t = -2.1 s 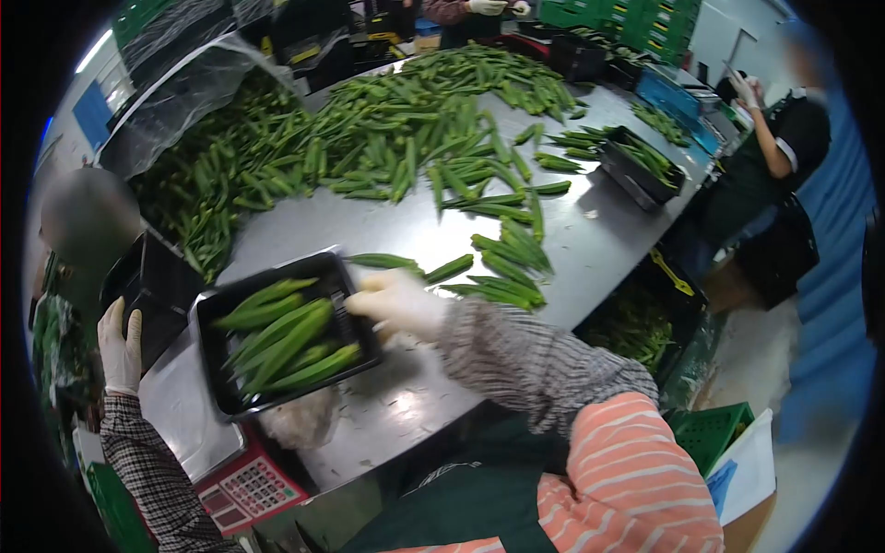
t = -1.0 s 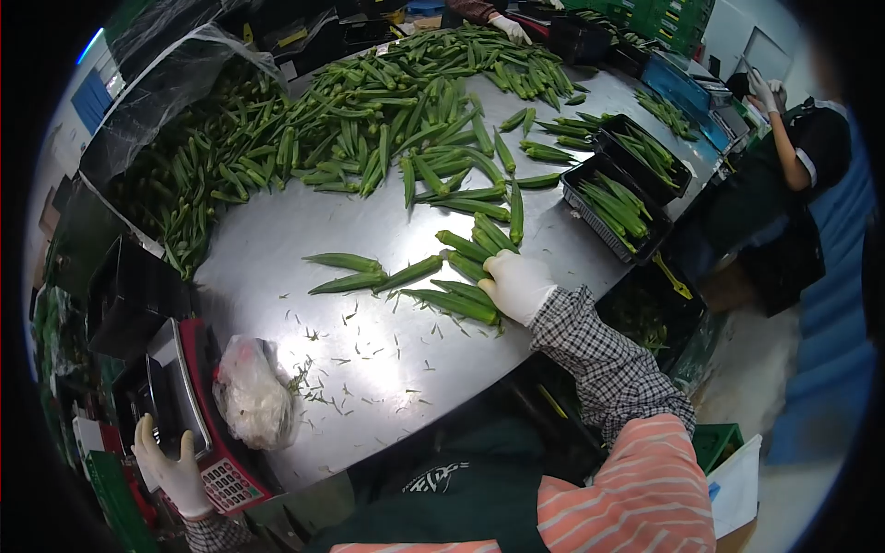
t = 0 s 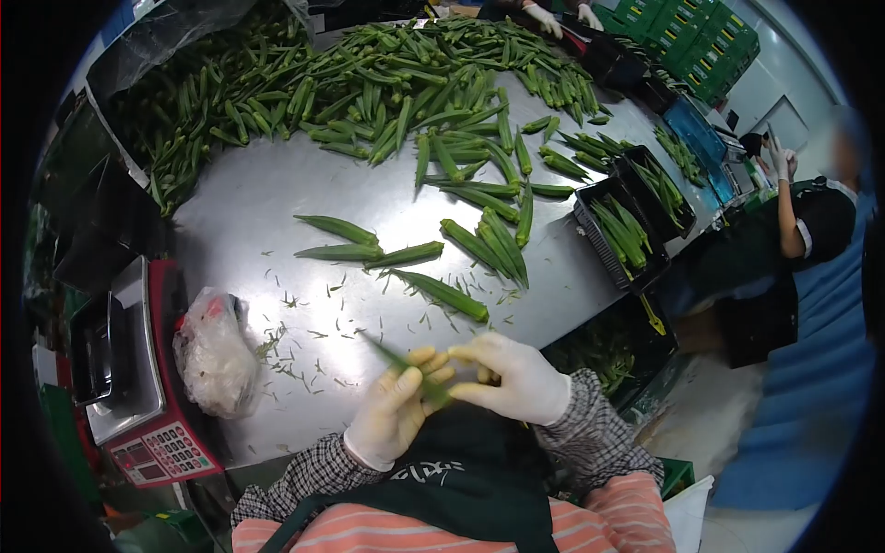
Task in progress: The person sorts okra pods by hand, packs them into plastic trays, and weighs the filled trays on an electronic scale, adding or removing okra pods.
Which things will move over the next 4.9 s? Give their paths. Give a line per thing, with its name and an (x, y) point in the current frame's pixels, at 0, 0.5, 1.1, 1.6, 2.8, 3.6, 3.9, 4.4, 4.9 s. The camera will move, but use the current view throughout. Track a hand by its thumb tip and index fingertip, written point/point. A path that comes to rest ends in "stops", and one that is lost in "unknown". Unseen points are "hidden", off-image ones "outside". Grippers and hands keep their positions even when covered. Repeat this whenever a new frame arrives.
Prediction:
bunch of okra pods: (412, 373) (394, 372) (402, 368) (413, 368) (350, 375) (355, 350) (362, 353) (357, 359) (355, 366)
small handful of okra pods: hidden hidden hidden hidden hidden hidden (538, 177) (482, 204) (437, 209)
left hand: (412, 368)/(431, 358) (392, 359)/(414, 349) (424, 355)/(434, 330) (393, 347)/(426, 335) (325, 365)/(349, 340) (341, 342)/(361, 318) (347, 344)/(369, 325) (336, 351)/(363, 329) (329, 363)/(359, 334)
right hand: (462, 390)/(462, 366) (481, 309)/(490, 279) (520, 314)/(514, 307) (497, 251)/(493, 237) (367, 229)/(354, 209) (485, 229)/(498, 196) (539, 201)/(541, 170) (497, 219)/(470, 208) (449, 221)/(448, 193)

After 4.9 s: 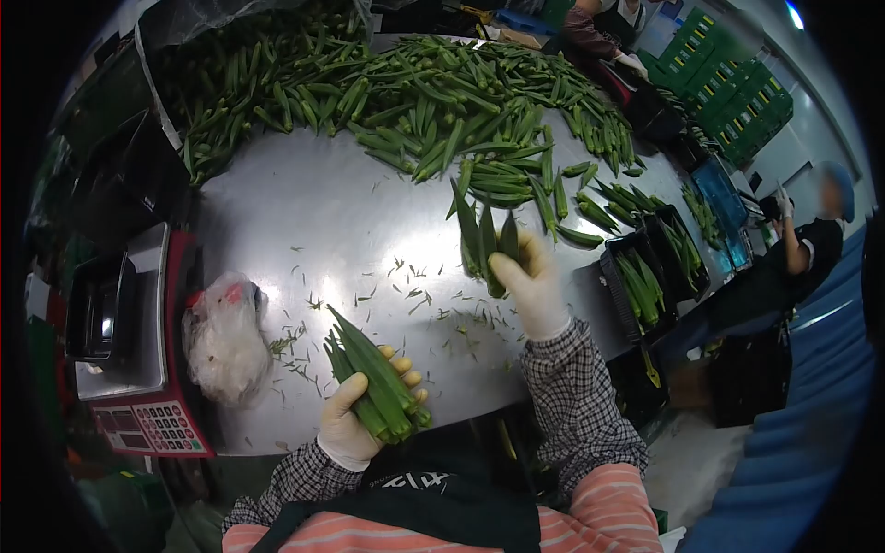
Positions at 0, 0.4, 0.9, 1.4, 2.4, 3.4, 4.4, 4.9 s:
bunch of okra pods: (376, 380) (352, 387) (322, 395) (305, 398) (308, 396) (104, 315) stops
small handful of okra pods: (487, 245) (490, 196) (398, 314) (333, 245) (362, 215) (68, 264) hidden hidden
right hand: (497, 258)/(499, 231) (463, 202)/(460, 193) (356, 355)/(326, 338) (321, 241)/(338, 228) (352, 206)/(354, 194) (55, 279)/(62, 268) (127, 286)/(151, 280) (236, 258)/(258, 252)

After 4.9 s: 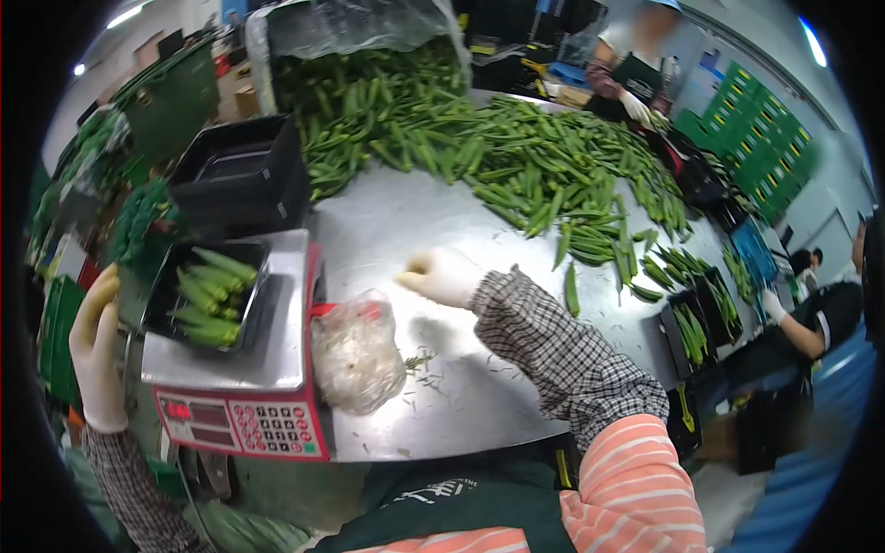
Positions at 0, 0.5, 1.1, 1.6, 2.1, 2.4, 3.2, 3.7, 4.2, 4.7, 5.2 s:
black plastic tray: (207, 294) (207, 294) (207, 294) (207, 294) (207, 294) (207, 294) (207, 294) (225, 304) (534, 278) (695, 333) (708, 304)
bunch of okra pods: (212, 296) (212, 296) (212, 296) (212, 296) (212, 296) (212, 296) (212, 296) (220, 301) (539, 282) (699, 334) (714, 304)
single okra pod: hidden hidden (584, 258) (600, 248) (548, 257) (472, 267) hidden hidden hidden hidden hidden
left hand: (107, 307)/(113, 281) (158, 280)/(168, 254) (259, 233)/(267, 212) (296, 242)/(300, 218) (295, 260)/(305, 239) (225, 269)/(234, 246) (189, 173)/(186, 159) (270, 176)/(261, 180) (172, 171)/(170, 151) (248, 349)/(232, 301) (407, 292)/(417, 247)
right hand: (400, 279)/(413, 278) (614, 254)/(609, 253) (596, 262)/(598, 254) (622, 249)/(608, 259) (582, 273)/(573, 259) (515, 281)/(508, 260) (289, 277)/(285, 258) (231, 319)/(272, 327) (591, 311)/(581, 321) (714, 369)/(714, 383) (673, 340)/(683, 327)

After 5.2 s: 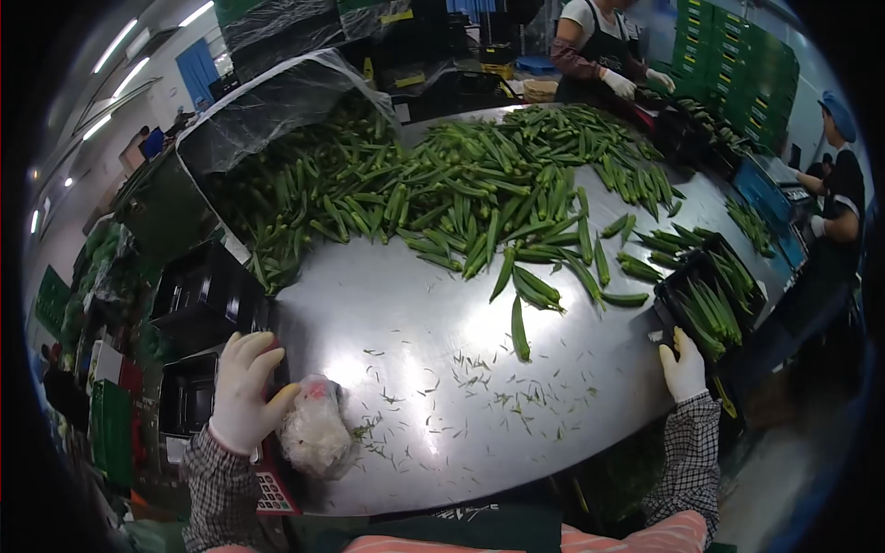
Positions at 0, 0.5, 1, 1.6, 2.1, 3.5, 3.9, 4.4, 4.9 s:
loose heap of okra pods: hidden (289, 246) (289, 246) (350, 257) (368, 261) (368, 261) (368, 261) (368, 246) (453, 287)
left hand: (288, 390)/(278, 356) (335, 275)/(320, 259) (267, 226)/(247, 246) (351, 227)/(324, 219) (300, 211)/(276, 220) (488, 289)/(490, 252) (308, 221)/(285, 217) (341, 194)/(314, 199) (450, 268)/(431, 221)
right hand: (664, 349)/(678, 329) (600, 307)/(606, 284) (583, 326)/(587, 291) (582, 323)/(586, 295) (583, 323)/(584, 296) (626, 360)/(622, 338) (649, 378)/(662, 342) (605, 372)/(614, 337) (601, 369)/(612, 337)

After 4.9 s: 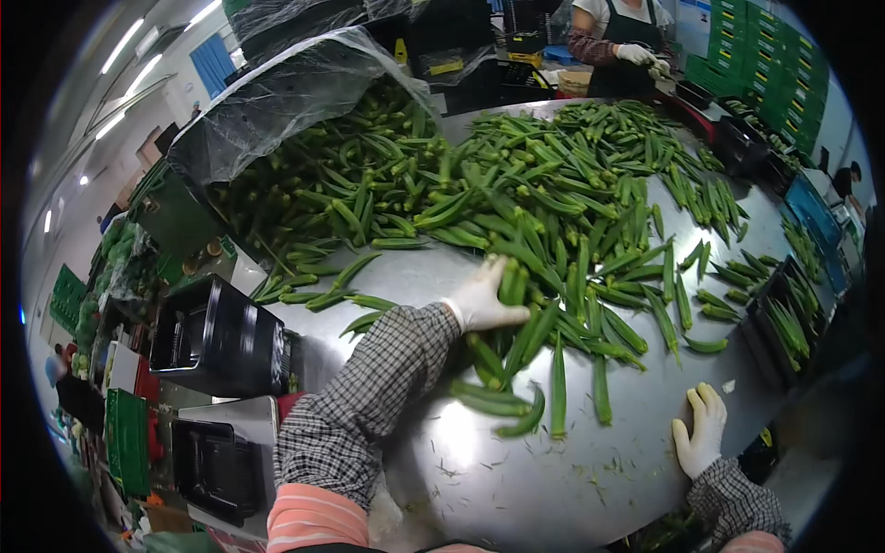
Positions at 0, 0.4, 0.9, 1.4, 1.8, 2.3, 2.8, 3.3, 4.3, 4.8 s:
loose heap of okra pods: (523, 332) (533, 355) (556, 326) (545, 359) (520, 360) stops
bunch of okra pods: hidden hidden hidden (744, 419) (744, 419) (747, 408) (511, 549) (488, 552) (450, 546) (452, 545)
left hand: (526, 316)/(499, 249) (470, 188)/(436, 175) (602, 238)/(583, 206) (525, 351)/(529, 301) (411, 439)/(393, 362) outside (525, 547)/(547, 532) (489, 547)/(508, 534) outside/(479, 531) outside/(474, 535)
right hand: (679, 429)/(694, 396) (678, 427)/(696, 392) (676, 428)/(693, 392) (679, 425)/(694, 394) (702, 422)/(709, 396) (740, 426)/(750, 416) (603, 521)/(612, 494) (561, 533)/(556, 516) (529, 397)/(515, 383) (564, 345)/(552, 327)

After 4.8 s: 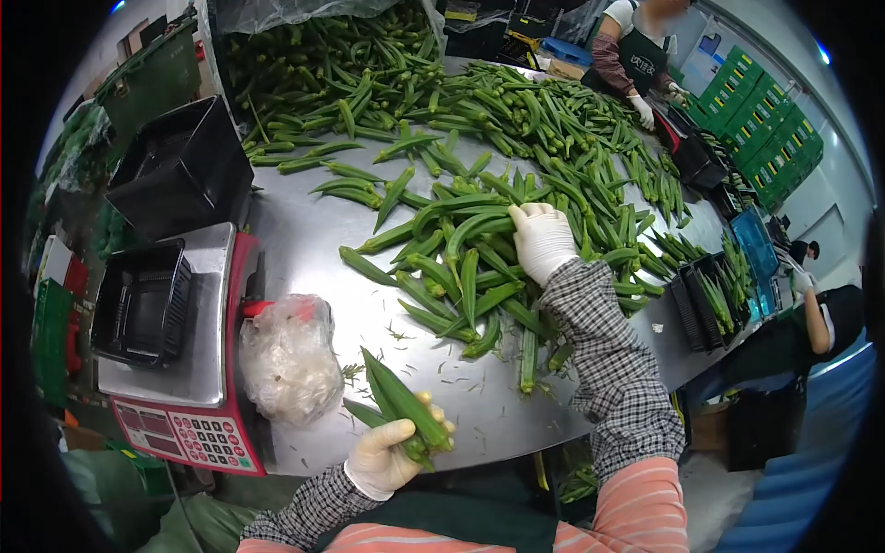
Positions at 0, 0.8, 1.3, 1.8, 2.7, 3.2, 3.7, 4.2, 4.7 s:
bunch of okra pods: (402, 406) (376, 437) (411, 424) (411, 410) (404, 413) (336, 376) (126, 307) (140, 302) (140, 302)
pair of okra pods: hidden hidden hidden hidden hidden hidden hidden (444, 285) (378, 403)
left hand: (404, 426)/(426, 397) (386, 463)/(404, 432) (410, 457)/(438, 420) (403, 435)/(427, 408) (403, 442)/(428, 397) (325, 433)/(316, 381) (78, 320)/(96, 312) (277, 449)/(299, 396) (385, 407)/(395, 398)
right hand: (524, 231)/(516, 211) (476, 310)/(458, 296) (432, 326)/(436, 301) (452, 446)/(434, 418) (528, 313)/(503, 308) (334, 434)/(320, 355) (149, 225)/(174, 205) (439, 305)/(454, 281) (445, 328)/(456, 304)

